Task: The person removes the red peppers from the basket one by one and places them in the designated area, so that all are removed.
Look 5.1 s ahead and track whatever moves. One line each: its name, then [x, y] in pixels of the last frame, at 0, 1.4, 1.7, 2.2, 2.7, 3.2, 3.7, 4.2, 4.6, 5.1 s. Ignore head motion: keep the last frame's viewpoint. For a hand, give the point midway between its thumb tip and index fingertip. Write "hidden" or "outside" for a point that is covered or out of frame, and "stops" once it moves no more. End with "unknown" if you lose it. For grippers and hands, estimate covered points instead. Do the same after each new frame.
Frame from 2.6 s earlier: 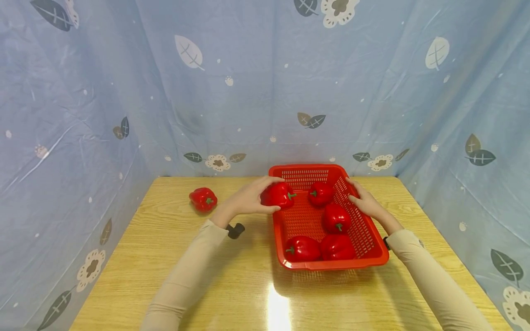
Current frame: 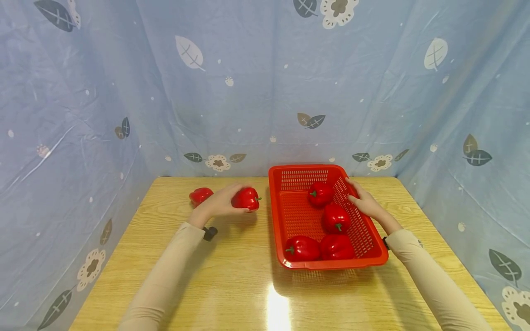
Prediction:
red bell pepper: [245, 200] [235, 199] [232, 199] stops
left hand: [251, 199] [239, 199] [237, 200] [236, 200] [235, 198] [234, 197] [234, 197] [234, 196] [237, 195] [247, 191]

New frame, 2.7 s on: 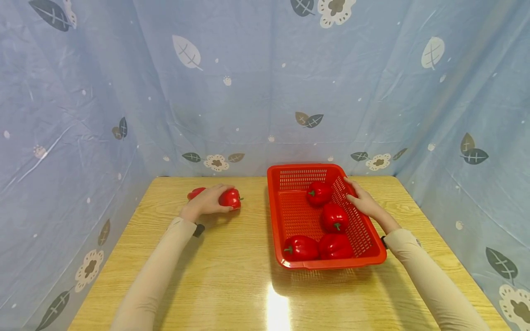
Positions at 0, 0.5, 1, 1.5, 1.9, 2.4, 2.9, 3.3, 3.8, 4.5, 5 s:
left hand: [233, 198] [232, 197] [233, 197] [232, 195] [235, 195] [245, 191] [268, 193] [288, 200] [295, 207] [309, 218] [314, 229]

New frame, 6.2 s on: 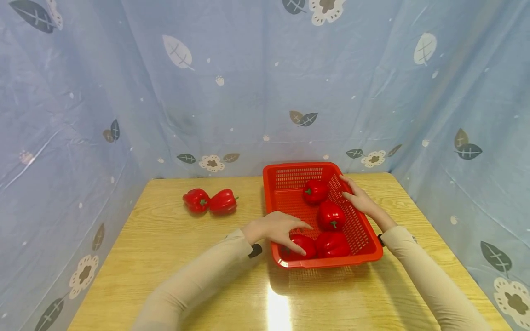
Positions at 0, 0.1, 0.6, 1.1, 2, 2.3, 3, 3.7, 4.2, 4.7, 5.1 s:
red bell pepper: [299, 247] [299, 247] [300, 247] [299, 246] [303, 243] [304, 240] [304, 236] [302, 230] [301, 225] [299, 217] [296, 212]
left hand: [311, 243] [310, 244] [308, 247] [306, 249] [307, 244] [308, 242] [308, 240] [306, 233] [305, 227] [302, 218] [298, 212]

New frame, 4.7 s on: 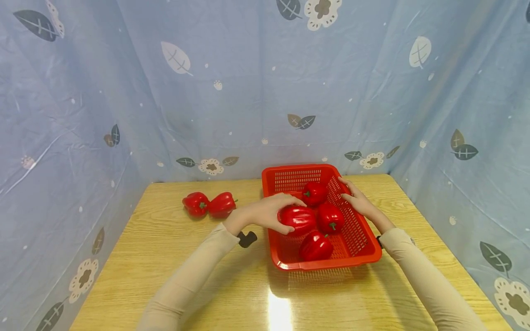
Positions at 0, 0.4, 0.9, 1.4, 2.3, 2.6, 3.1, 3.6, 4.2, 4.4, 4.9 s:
red bell pepper: [297, 220] [294, 215] [286, 209] [276, 202] [260, 200] [256, 202] [253, 202] [249, 202] stops
left hand: [301, 221] [297, 215] [289, 208] [279, 202] [262, 199] [259, 199] [256, 201] [253, 201] stops

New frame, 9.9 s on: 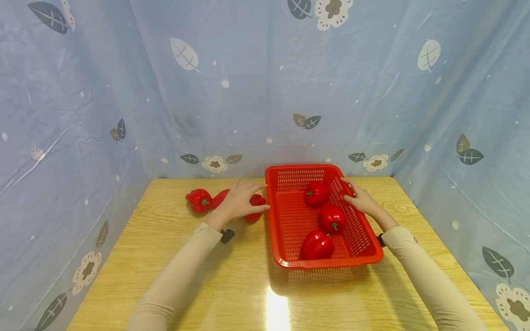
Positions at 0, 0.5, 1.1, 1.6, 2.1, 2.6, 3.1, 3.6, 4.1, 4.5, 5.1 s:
left hand: [269, 197] [279, 200] [290, 199] [296, 194] [303, 192] [308, 191] [310, 183] [318, 181] [316, 184] [314, 185] [319, 188]

